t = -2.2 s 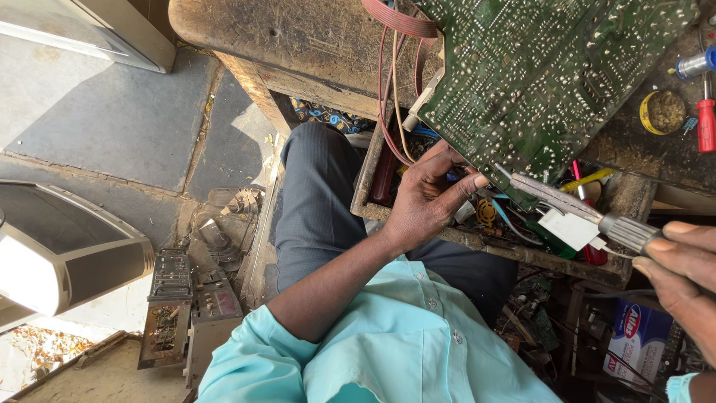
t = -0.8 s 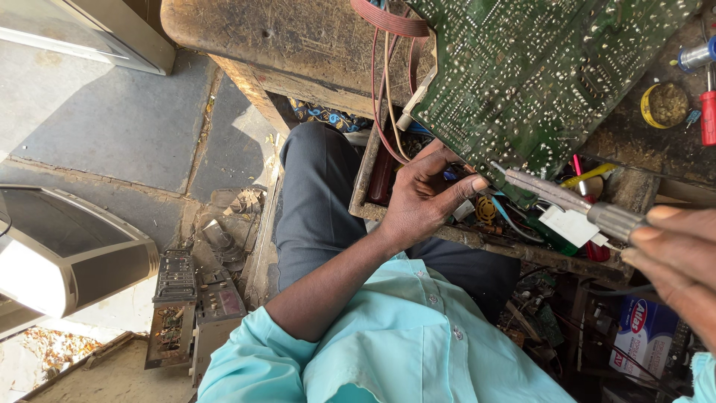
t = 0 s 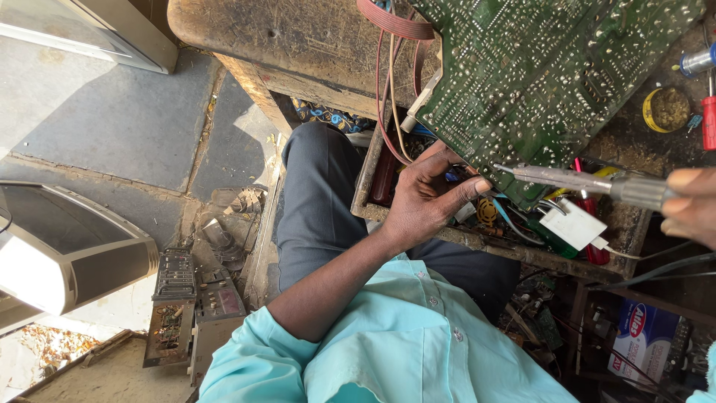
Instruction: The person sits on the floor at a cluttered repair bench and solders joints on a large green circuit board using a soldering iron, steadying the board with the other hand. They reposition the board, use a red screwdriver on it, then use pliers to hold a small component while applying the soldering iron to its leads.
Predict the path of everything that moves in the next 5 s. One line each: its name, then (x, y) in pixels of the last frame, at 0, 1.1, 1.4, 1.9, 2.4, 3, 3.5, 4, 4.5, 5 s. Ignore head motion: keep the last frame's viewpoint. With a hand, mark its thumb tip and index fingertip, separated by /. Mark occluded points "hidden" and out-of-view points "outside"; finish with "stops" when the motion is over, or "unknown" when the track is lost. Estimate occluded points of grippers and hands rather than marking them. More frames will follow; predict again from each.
soldering iron: (624, 189) (648, 194) (647, 196) (649, 197) (643, 203) (647, 204) (639, 214) (625, 211) (620, 221) (616, 226)
right hand: (657, 213)/(654, 191) (658, 189)/(644, 181) (655, 188)/(629, 198) (657, 178)/(625, 207) (656, 208)/(672, 182) (653, 198)/(649, 196) (663, 219)/(656, 204) (676, 234)/(675, 210) (677, 264)/(672, 236) (650, 265)/(660, 259)

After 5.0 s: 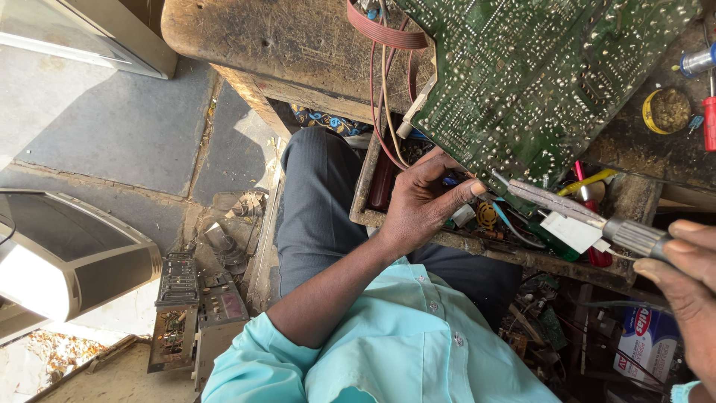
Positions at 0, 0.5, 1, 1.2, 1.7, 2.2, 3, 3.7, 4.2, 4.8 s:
soldering iron: (616, 229) (613, 234) (621, 221) (615, 224) (617, 227) (618, 220) (618, 222) (625, 214) stops
left hand: (479, 190)/(478, 179) (479, 190)/(479, 180) (480, 190)/(480, 175) (480, 189)/(478, 176) (479, 189)/(479, 176) (480, 184)/(486, 165) stops
right hand: (652, 269)/(661, 263) (658, 279)/(659, 275) (671, 255)/(660, 241) (656, 264)/(658, 252) (655, 263)/(654, 262) (663, 257)/(653, 248) (660, 261)/(652, 253) (670, 251)/(661, 243) unknown

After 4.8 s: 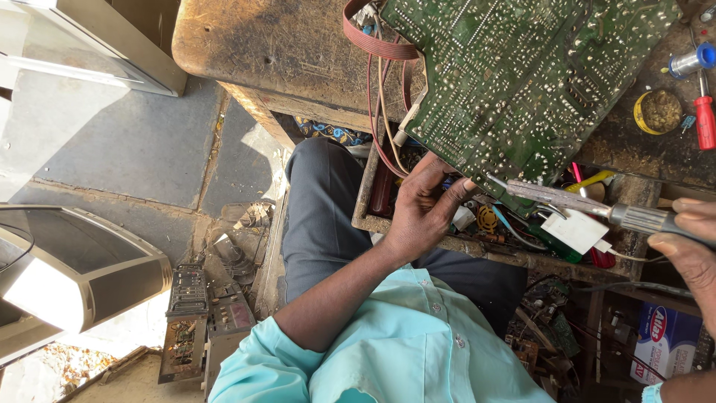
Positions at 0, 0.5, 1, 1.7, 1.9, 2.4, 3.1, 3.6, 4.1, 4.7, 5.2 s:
large green circuit board: (524, 64) (521, 63) (522, 65) (521, 65) (524, 66) (517, 55) (512, 14) (491, 8) outside outside (473, 15)
soldering iron: (623, 215) (611, 223) (622, 214) (623, 213) (624, 214) (660, 198) outside outside outside outside (705, 106)
left hand: (473, 185)/(478, 169) (470, 182)/(472, 166) (479, 190)/(477, 170) (473, 185)/(474, 172) (473, 185)/(476, 169) (485, 186)/(485, 170) (527, 130)/(515, 91) (520, 110)/(499, 90) (537, 87)/(516, 84) (530, 82)/(515, 78) (495, 122)/(490, 107)
right hand: (671, 250)/(660, 242) (653, 256)/(657, 246) (666, 238)/(676, 227) (666, 236)/(678, 225) (666, 234)/(679, 225) (692, 214)/(707, 204) outside outside outside outside outside

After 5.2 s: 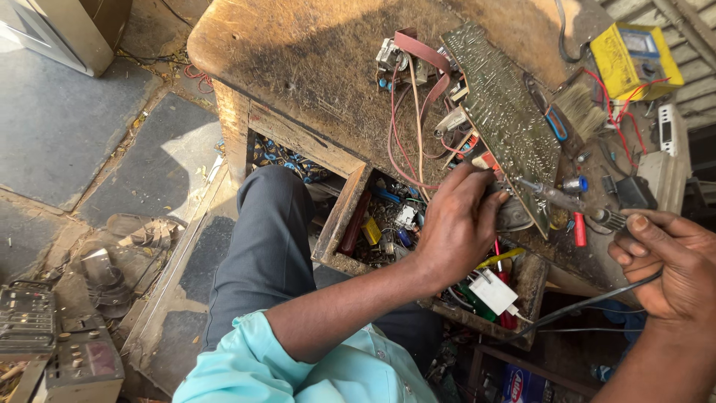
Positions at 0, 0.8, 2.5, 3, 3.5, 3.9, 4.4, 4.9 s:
large green circuit board: (500, 115) (518, 135) (538, 138) (545, 142) (546, 139) (539, 136) (533, 136) (530, 135)
soldering iron: (602, 216) (592, 257) (704, 293) (683, 282) (686, 266) stops
red screwdriver: (580, 225) (580, 225) (580, 225) (580, 225) (580, 225) (621, 232) (596, 237) (591, 235)
left hand: (501, 194)/(496, 182) (494, 224)/(490, 203) (503, 222)/(500, 211) (507, 223)/(507, 213) (503, 223)/(507, 211) (497, 225)/(503, 207) (492, 226)/(497, 205) (491, 227)/(495, 204)
right hand: (639, 226)/(630, 224) (629, 270)/(627, 271) (712, 337)/(706, 331) (676, 302)/(689, 298) (619, 239)/(628, 241) (638, 237)/(651, 243) (612, 230)/(644, 228) (602, 231)/(639, 223)

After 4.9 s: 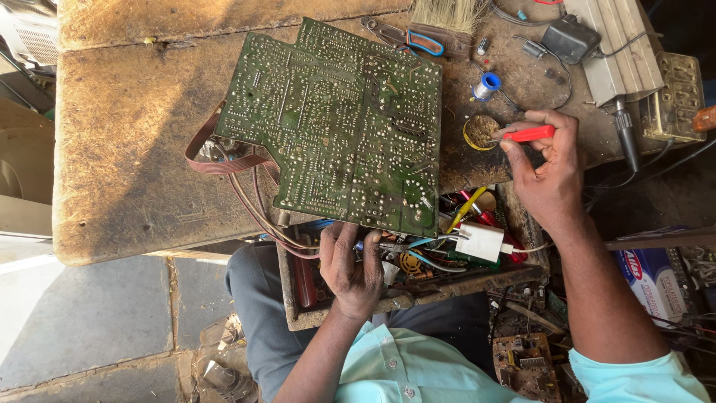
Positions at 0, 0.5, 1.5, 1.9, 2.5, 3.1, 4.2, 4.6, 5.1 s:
large green circuit board: (345, 125) (345, 127) (333, 129) (333, 130) (333, 130) (333, 131) (343, 126) (347, 124) (327, 141)
red screwdriver: (524, 134) (530, 135) (436, 227) (431, 230) (418, 238) (420, 235) (539, 157) (547, 123) (547, 123)
left hand: (375, 231)/(356, 214) (374, 232)/(355, 215) (367, 239)/(346, 223) (368, 239)/(345, 222) (369, 239)/(346, 222) (369, 239)/(346, 224) (370, 234)/(354, 219) (371, 233)/(356, 221) (362, 243)/(342, 228)
right hand: (507, 143)/(532, 114) (515, 139)/(541, 119) (418, 242)/(431, 229) (405, 247)/(419, 241) (403, 260)/(399, 263) (404, 260)/(400, 264) (527, 173)/(535, 167) (605, 151)/(632, 135) (597, 163)/(603, 151)

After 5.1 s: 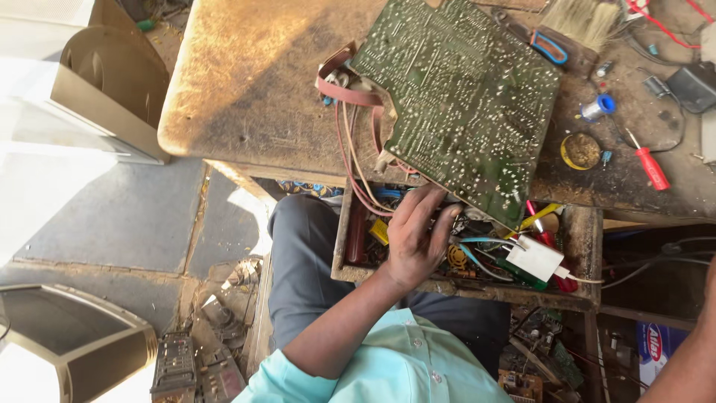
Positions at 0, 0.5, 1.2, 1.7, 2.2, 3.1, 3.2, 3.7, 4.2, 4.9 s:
soldering iron: hidden hidden (709, 219) outside outside (691, 128) (697, 128) (697, 130) (683, 122) (691, 106)
blue spool of solder wire: (597, 107) (597, 107) (597, 107) (597, 107) (597, 107) (597, 107) (611, 103) (624, 98) (640, 89) (640, 89)
right hand: (694, 214)/(703, 206) outside/(709, 226) outside outside outside outside outside outside (708, 131)/outside (705, 116)/outside

